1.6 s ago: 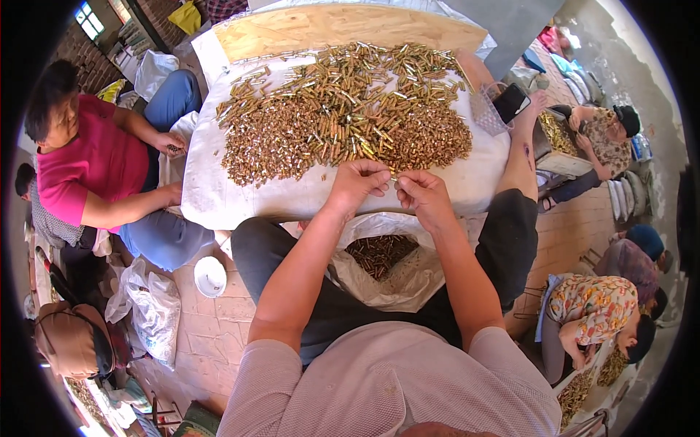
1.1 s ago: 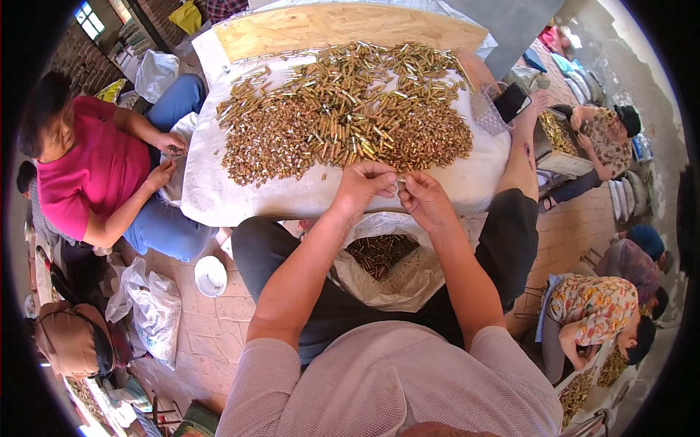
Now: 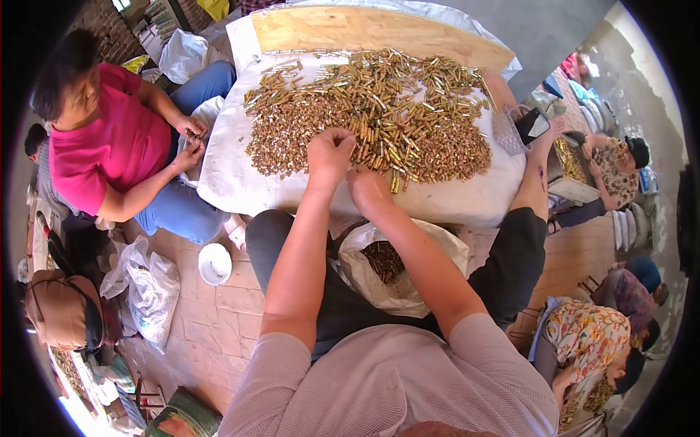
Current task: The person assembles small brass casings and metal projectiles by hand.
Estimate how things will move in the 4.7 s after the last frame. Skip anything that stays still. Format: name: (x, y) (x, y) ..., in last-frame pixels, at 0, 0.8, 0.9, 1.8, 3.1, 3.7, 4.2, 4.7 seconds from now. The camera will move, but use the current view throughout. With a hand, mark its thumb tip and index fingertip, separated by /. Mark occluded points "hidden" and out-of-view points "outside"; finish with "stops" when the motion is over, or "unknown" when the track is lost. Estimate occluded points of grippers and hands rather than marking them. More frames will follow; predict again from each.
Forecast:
brass casing: hidden (370, 159) (379, 161) (415, 184) hidden hidden hidden hidden
brass casing: hidden hidden hidden hidden hidden (375, 160) (403, 165) (417, 181)
left hand: (352, 139)/(350, 136) (371, 163)/(367, 156) (381, 163)/(380, 160) (410, 177)/(411, 177) (382, 160)/(380, 154) (373, 161)/(368, 158) (399, 164)/(400, 159) (410, 172)/(410, 171)
right hand: (353, 184)/(354, 181) (414, 195)/(411, 191) (416, 193)/(413, 189) (425, 189)/(424, 185) (418, 215)/(418, 216) (422, 183)/(423, 180) (426, 183)/(424, 182) (431, 181)/(428, 181)

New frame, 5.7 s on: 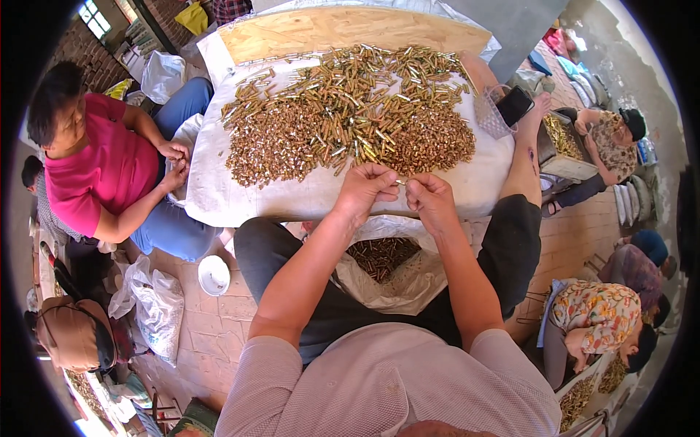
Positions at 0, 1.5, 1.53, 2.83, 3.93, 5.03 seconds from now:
brass casing: hidden hidden hidden (345, 163) (372, 167) (399, 186)
left hand: (393, 172)/(391, 173) (402, 178)/(401, 180) (403, 178)/(402, 181) (346, 168)/(340, 167) (366, 162)/(367, 159) (392, 179)/(392, 180)

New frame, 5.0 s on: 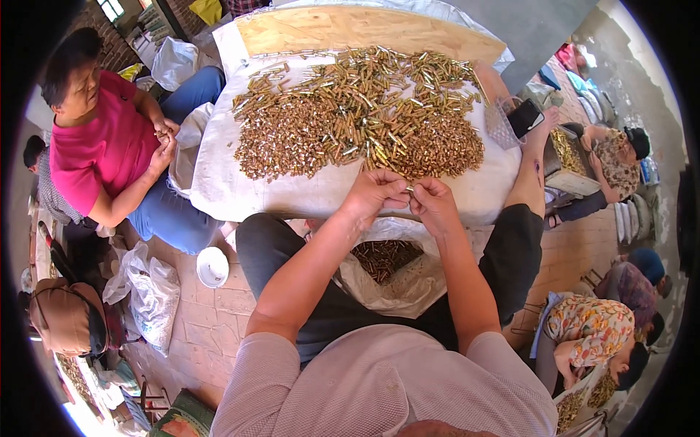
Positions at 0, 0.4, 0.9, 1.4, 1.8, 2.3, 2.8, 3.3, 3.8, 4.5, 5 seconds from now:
brass casing: (409, 189) (397, 209) hidden hidden hidden hidden hidden hidden hidden hidden hidden
brass casing: hidden hidden hidden (356, 154) (362, 157) (388, 168) (393, 173) (403, 179) (396, 186) hidden hidden
small copper projectile: hidden hidden hidden hidden (372, 180) (394, 170) (398, 175) hidden hidden hidden hidden
left hand: (403, 182)/(402, 183) (368, 162)/(364, 161) (356, 164)/(350, 164) (358, 158)/(359, 154) (358, 150)/(359, 149) (380, 159)/(383, 158) (386, 165)/(387, 166) (394, 169)/(396, 171) (379, 158)/(380, 161) (353, 171)/(352, 170) (372, 171)/(375, 163)
right hand: (416, 184)/(412, 183) (414, 203)/(412, 205) (385, 196)/(387, 192) (375, 185)/(378, 183) (376, 184)/(374, 180) (400, 171)/(398, 167) (402, 177)/(401, 174) (412, 175)/(408, 174) (416, 178)/(413, 179) (369, 182)/(370, 178) (383, 181)/(385, 177)

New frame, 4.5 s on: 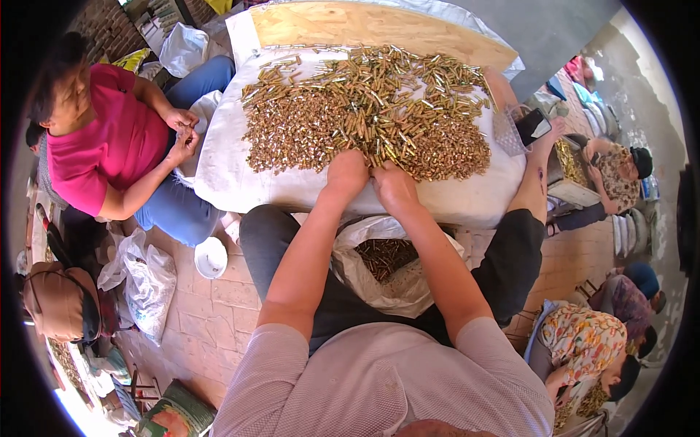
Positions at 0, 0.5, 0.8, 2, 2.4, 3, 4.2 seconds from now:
brass casing: hidden (384, 163) (400, 169) (414, 182) (404, 191) hidden hidden
left hand: (360, 168)/(358, 167) (379, 169)/(383, 161) (395, 167)/(397, 161) (408, 175)/(407, 173) (388, 160)/(388, 159) (364, 166)/(368, 163) (408, 179)/(413, 173)
right hand: (375, 180)/(377, 177) (390, 180)/(392, 176) (412, 177)/(410, 175) (423, 175)/(421, 177) (417, 191)/(416, 193) (394, 204)/(396, 202) (431, 172)/(427, 171)

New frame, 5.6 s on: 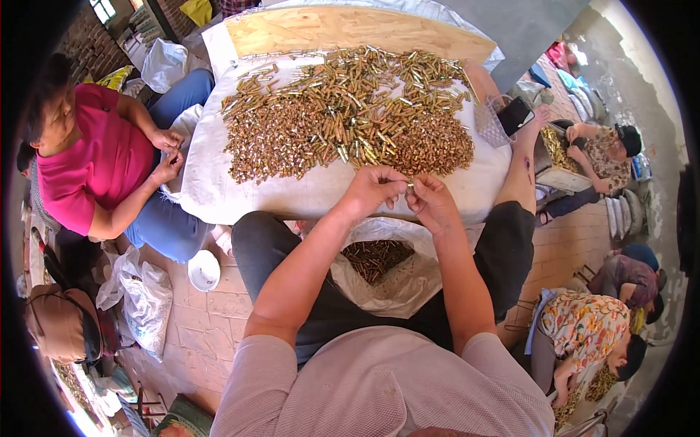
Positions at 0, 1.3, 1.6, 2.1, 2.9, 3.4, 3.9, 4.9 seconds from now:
brass casing: hidden (371, 177) (390, 179) (397, 183) (383, 222) hidden hidden hidden
brass casing: hidden hidden hidden hidden hidden (383, 177) (386, 166) (401, 183)
left hand: (405, 185)/(406, 185) (366, 183)/(372, 174) (384, 173)/(385, 171) (391, 175)/(391, 176) (377, 180)/(375, 174) (381, 183)/(377, 182) (383, 170)/(387, 160) (397, 175)/(397, 175)
right hand: (417, 178)/(414, 179) (405, 185)/(406, 185) (405, 181)/(404, 181) (408, 183)/(406, 183) (401, 217)/(401, 214) (400, 182)/(402, 179) (403, 182)/(403, 181) (415, 183)/(411, 182)

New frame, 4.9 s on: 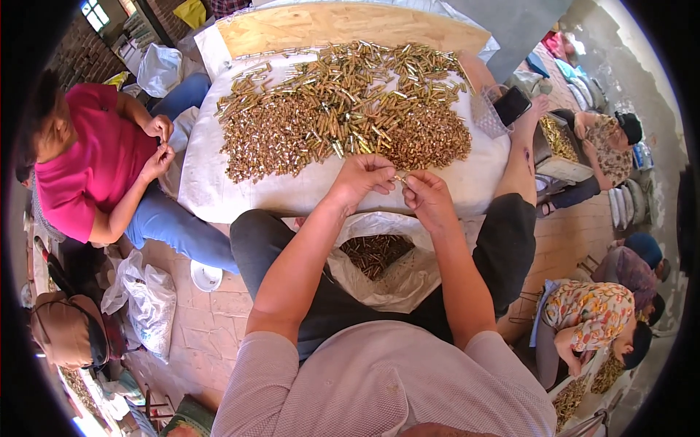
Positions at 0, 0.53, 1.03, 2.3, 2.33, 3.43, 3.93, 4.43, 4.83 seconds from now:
brass casing: hidden hidden hidden (392, 173) (392, 172) (388, 208) hidden hidden hidden
left hand: (392, 169)/(393, 169) (396, 174)/(397, 174) (373, 162)/(371, 165) (384, 175)/(388, 171) (385, 176)/(389, 171) (382, 169)/(384, 164) (382, 175)/(383, 171) (391, 173)/(396, 163) (393, 170)/(395, 164)
right hand: (411, 176)/(407, 175) (410, 180)/(406, 179) (408, 192)/(404, 191) (402, 170)/(400, 169) (403, 170)/(400, 170) (399, 198)/(398, 201) (414, 175)/(416, 172) (414, 175)/(414, 174) (411, 180)/(410, 176)

